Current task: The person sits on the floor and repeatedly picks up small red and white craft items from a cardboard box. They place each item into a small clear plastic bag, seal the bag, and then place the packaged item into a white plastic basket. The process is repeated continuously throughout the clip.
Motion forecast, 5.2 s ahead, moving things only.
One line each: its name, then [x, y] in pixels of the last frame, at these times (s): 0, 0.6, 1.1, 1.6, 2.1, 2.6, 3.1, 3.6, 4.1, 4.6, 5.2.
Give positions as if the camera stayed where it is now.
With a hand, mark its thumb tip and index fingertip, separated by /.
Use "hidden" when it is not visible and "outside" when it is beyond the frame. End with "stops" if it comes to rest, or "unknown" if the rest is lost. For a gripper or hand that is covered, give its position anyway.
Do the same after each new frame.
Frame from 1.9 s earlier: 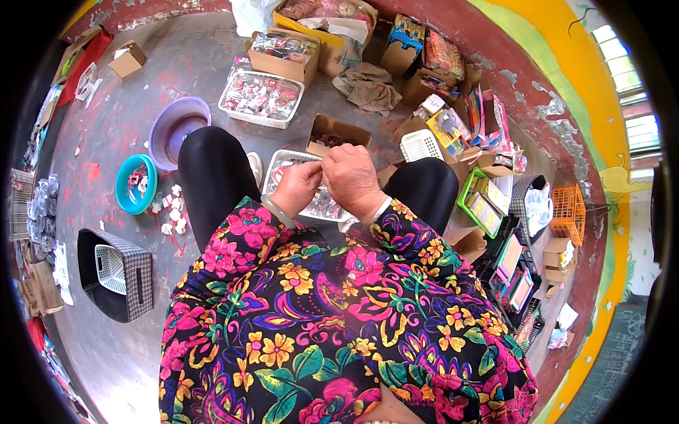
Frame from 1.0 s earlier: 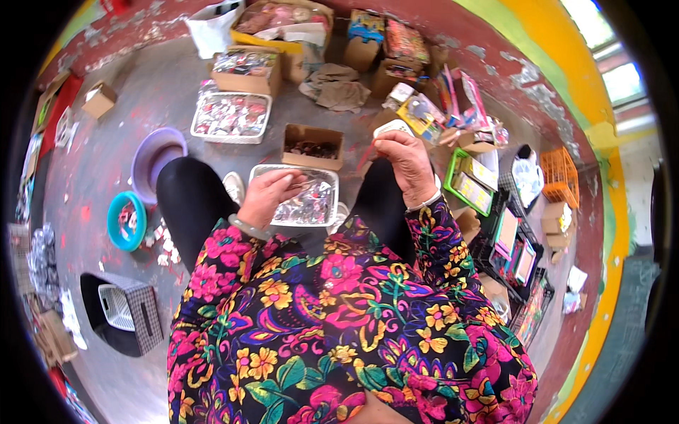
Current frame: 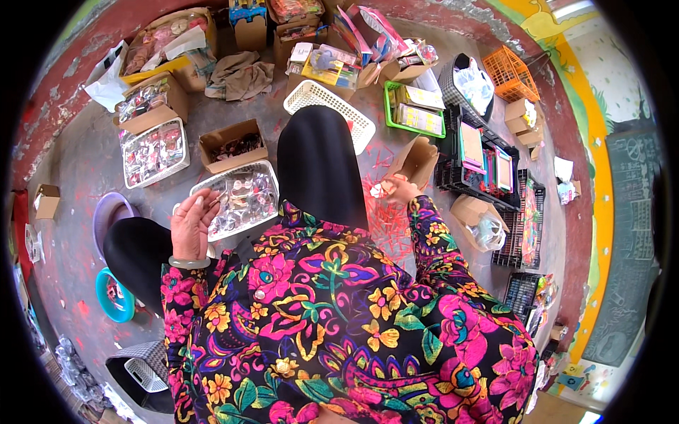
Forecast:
small clear bag with craft item: [215, 199] [213, 197] [226, 192] [229, 198] [227, 197] [227, 200] [221, 197] [222, 197] [221, 196] [233, 218] [230, 192]
left hand: [198, 200]/[207, 191] [197, 196]/[206, 188] [202, 196]/[214, 185] [212, 198]/[217, 188] [211, 198]/[219, 191] [207, 197]/[217, 192] [210, 197]/[217, 193] [208, 201]/[216, 196] [218, 205]/[207, 182] [229, 229]/[229, 219] [210, 195]/[220, 186]
right hand: [392, 192]/[387, 180] [394, 140]/[386, 146] [239, 186]/[230, 173] [232, 184]/[230, 184] [240, 184]/[229, 184] [243, 184]/[231, 189] [226, 186]/[223, 181] [230, 185]/[230, 187] [235, 187]/[233, 183] [244, 217]/[240, 211] [235, 164]/[235, 166]

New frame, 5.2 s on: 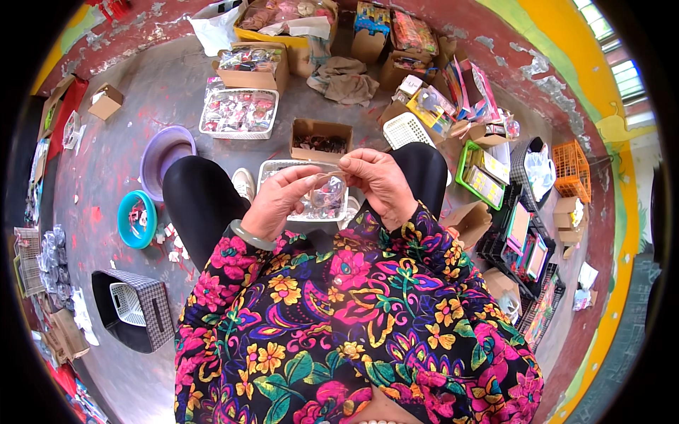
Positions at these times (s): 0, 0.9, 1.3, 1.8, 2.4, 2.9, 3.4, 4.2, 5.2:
small clear bag with craft item: [329, 182] [316, 186] [320, 186] [320, 186] [320, 186] [320, 186] hidden hidden hidden
bundle of clear plastic bags with red edge: hidden hidden hidden hidden [427, 178] [428, 149] [308, 140] [297, 170] [302, 172]
left hand: [309, 176]/[318, 172] [236, 157]/[246, 151] [242, 156]/[254, 151] [249, 160]/[260, 159] [252, 166]/[262, 170] [260, 167]/[269, 170] [284, 157]/[292, 146] [286, 164]/[289, 159] [301, 176]/[309, 167]
right hand: [346, 160]/[343, 162] [320, 185]/[321, 181] [327, 173]/[329, 168] [462, 138]/[459, 138] [421, 174]/[428, 162] [435, 152]/[433, 155] [335, 146]/[329, 144] [311, 161]/[307, 165] [308, 164]/[309, 165]

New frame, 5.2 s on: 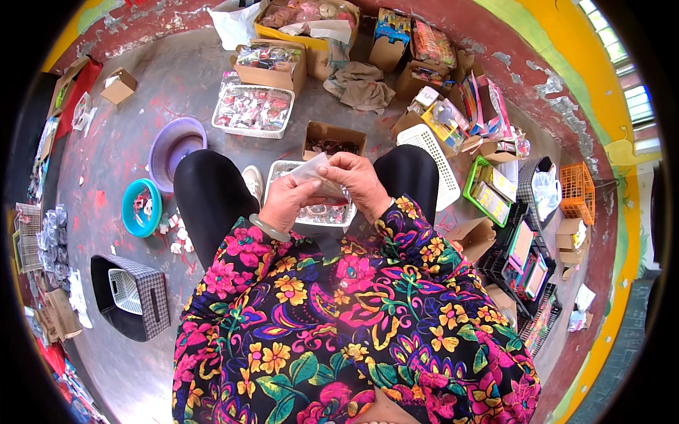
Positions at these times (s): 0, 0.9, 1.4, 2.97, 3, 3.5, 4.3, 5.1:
bundle of clear plastic bags with red edge: [316, 177] [313, 180] [314, 184] [322, 194] [322, 194] [320, 189] [322, 198] [322, 200]
left hand: [315, 180]/[323, 173] [311, 179]/[316, 175] [310, 180]/[317, 177] [321, 189]/[324, 185] [321, 188]/[324, 185] [313, 182]/[318, 178] [314, 186]/[322, 187] [314, 188]/[322, 188]
right hand: [323, 169]/[324, 171] [328, 178]/[329, 172] [329, 184]/[326, 176] [329, 176]/[330, 171] [329, 176]/[330, 171] [326, 178]/[327, 175] [325, 183]/[321, 183] [338, 164]/[333, 166]

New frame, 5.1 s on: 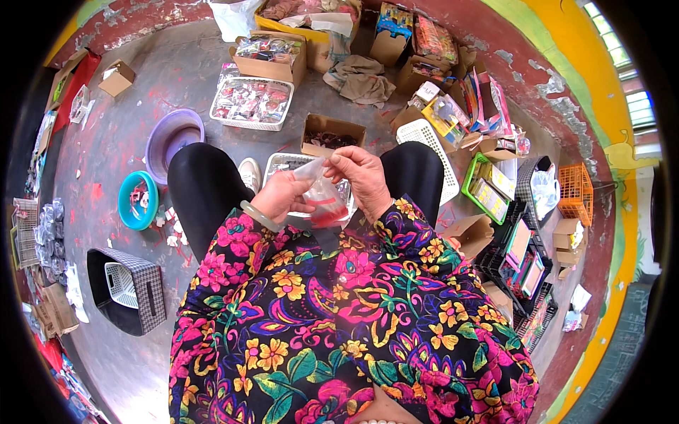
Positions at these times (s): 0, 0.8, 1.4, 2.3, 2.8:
bundle of clear plastic bags with red edge: [320, 193] [297, 153] [314, 159] [327, 181] [324, 179]
left hand: [313, 181]/[320, 180] [275, 149]/[279, 145] [297, 163]/[300, 152] [289, 199]/[305, 166] [303, 181]/[308, 174]
right hand: [337, 156]/[332, 158] [335, 157]/[327, 162] [341, 157]/[335, 148] [350, 172]/[343, 171] [349, 172]/[343, 172]

